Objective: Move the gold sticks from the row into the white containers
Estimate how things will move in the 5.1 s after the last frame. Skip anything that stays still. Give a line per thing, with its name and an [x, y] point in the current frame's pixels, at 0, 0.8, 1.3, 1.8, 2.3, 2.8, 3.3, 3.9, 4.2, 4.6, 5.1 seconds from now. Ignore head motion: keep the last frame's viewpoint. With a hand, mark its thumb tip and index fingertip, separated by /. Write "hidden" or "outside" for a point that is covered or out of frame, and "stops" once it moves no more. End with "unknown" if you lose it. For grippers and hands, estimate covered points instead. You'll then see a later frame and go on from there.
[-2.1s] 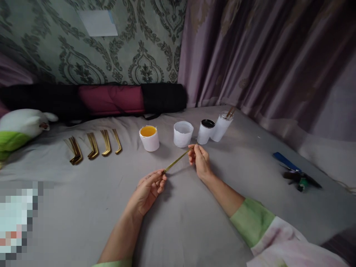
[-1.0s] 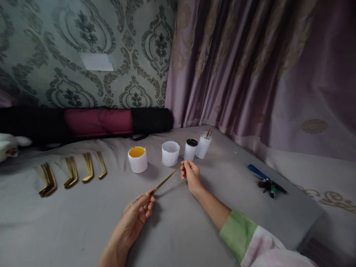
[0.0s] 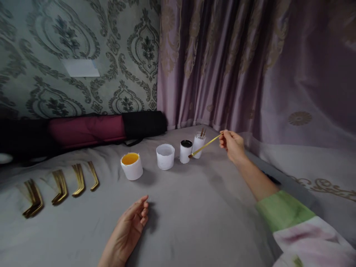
gold stick: [204, 146] [215, 120] [209, 121] [204, 122] [201, 126] [201, 129] [201, 131] [201, 132] [201, 133] [202, 133] hidden
right hand: [224, 129]/[221, 133] [230, 103]/[227, 108] [223, 101]/[219, 104] [210, 107]/[207, 110] [204, 114]/[201, 116] [203, 119]/[200, 121] [202, 122]/[200, 124] [201, 126]/[199, 127] [201, 127]/[199, 128] [201, 127]/[199, 128] [204, 124]/[201, 126]

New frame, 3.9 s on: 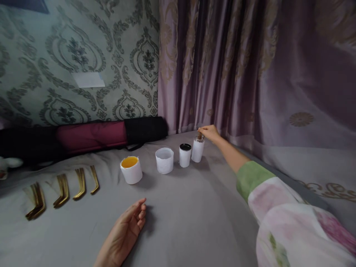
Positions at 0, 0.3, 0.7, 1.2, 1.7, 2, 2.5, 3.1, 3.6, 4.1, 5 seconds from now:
left hand: [142, 207]/[145, 199] [142, 207]/[145, 200] [143, 206]/[146, 200] [142, 206]/[145, 199] [141, 204]/[144, 200] [140, 203]/[143, 200] [140, 204]/[142, 201] [139, 203]/[142, 200] [142, 200]/[143, 199] [126, 191]/[127, 191] unknown
right hand: [199, 129]/[198, 131] [200, 130]/[198, 131] [200, 130]/[198, 132] [202, 127]/[200, 129] [209, 125]/[206, 124] [207, 125]/[202, 124] [183, 145]/[181, 145] [157, 179]/[156, 184] [158, 181]/[157, 185] stops

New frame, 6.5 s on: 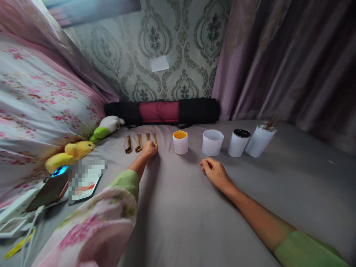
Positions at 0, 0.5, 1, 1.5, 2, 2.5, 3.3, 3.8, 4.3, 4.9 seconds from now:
gold stick: hidden hidden hidden hidden [156, 141] [156, 140] [163, 145] [165, 148] [165, 148] [177, 141]
left hand: [155, 150]/[156, 150] [155, 150]/[156, 149] [155, 149]/[156, 149] [156, 148]/[156, 148] [155, 147]/[156, 148] [159, 144]/[159, 145] [168, 150]/[169, 148] [175, 156]/[176, 154] [176, 159]/[177, 156] [183, 165]/[187, 160]

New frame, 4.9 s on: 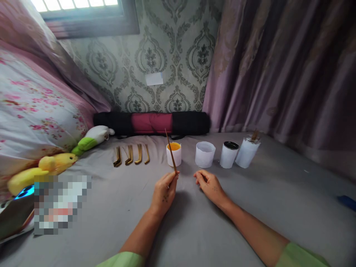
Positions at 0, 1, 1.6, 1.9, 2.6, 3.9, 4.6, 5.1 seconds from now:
gold stick: [171, 153] [192, 162] [200, 167] [200, 168] [201, 170] [203, 170] [200, 176] [203, 175]
left hand: [177, 178]/[181, 172] [183, 185]/[189, 182] [184, 189]/[191, 184] [184, 189]/[191, 185] [183, 185]/[189, 184] [189, 186]/[192, 185] stops
right hand: [197, 174]/[194, 178] [196, 176]/[192, 174] [194, 179]/[191, 174] [194, 176]/[190, 175] [196, 174]/[193, 175] [198, 175]/[195, 176] [215, 162]/[211, 165] [225, 158]/[222, 161]

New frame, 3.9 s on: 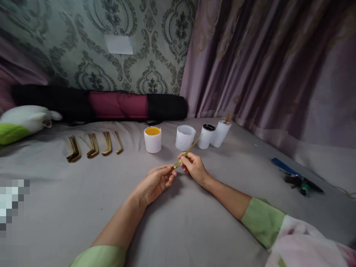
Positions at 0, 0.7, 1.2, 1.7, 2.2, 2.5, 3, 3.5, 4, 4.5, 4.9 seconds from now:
gold stick: [186, 152] [184, 158] [187, 157] [194, 151] [235, 116] [248, 101] [245, 103] [243, 103] [236, 111] [233, 116] [232, 117]
right hand: [182, 157]/[179, 159] [198, 143]/[194, 146] [207, 139]/[203, 141] [216, 133]/[213, 137] [266, 94]/[261, 100] [282, 74]/[274, 80] [272, 75]/[263, 82] [265, 79]/[256, 84] [251, 90]/[244, 94] [242, 102]/[237, 105] [239, 107]/[234, 109]

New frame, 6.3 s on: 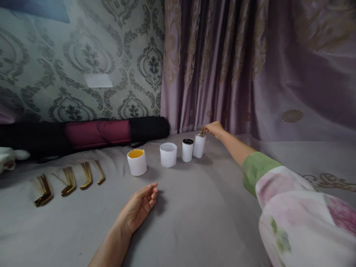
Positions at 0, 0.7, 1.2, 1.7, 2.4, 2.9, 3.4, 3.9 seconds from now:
left hand: [153, 188]/[156, 185] [153, 188]/[157, 184] [153, 188]/[157, 184] [153, 187]/[156, 184] [151, 186]/[154, 184] [151, 185]/[153, 184] [146, 183]/[147, 182] [126, 178]/[124, 179]
right hand: [205, 128]/[205, 130] [206, 127]/[205, 130] [209, 126]/[207, 130] [213, 128]/[210, 130] [188, 155]/[187, 158] [167, 167]/[166, 171] stops

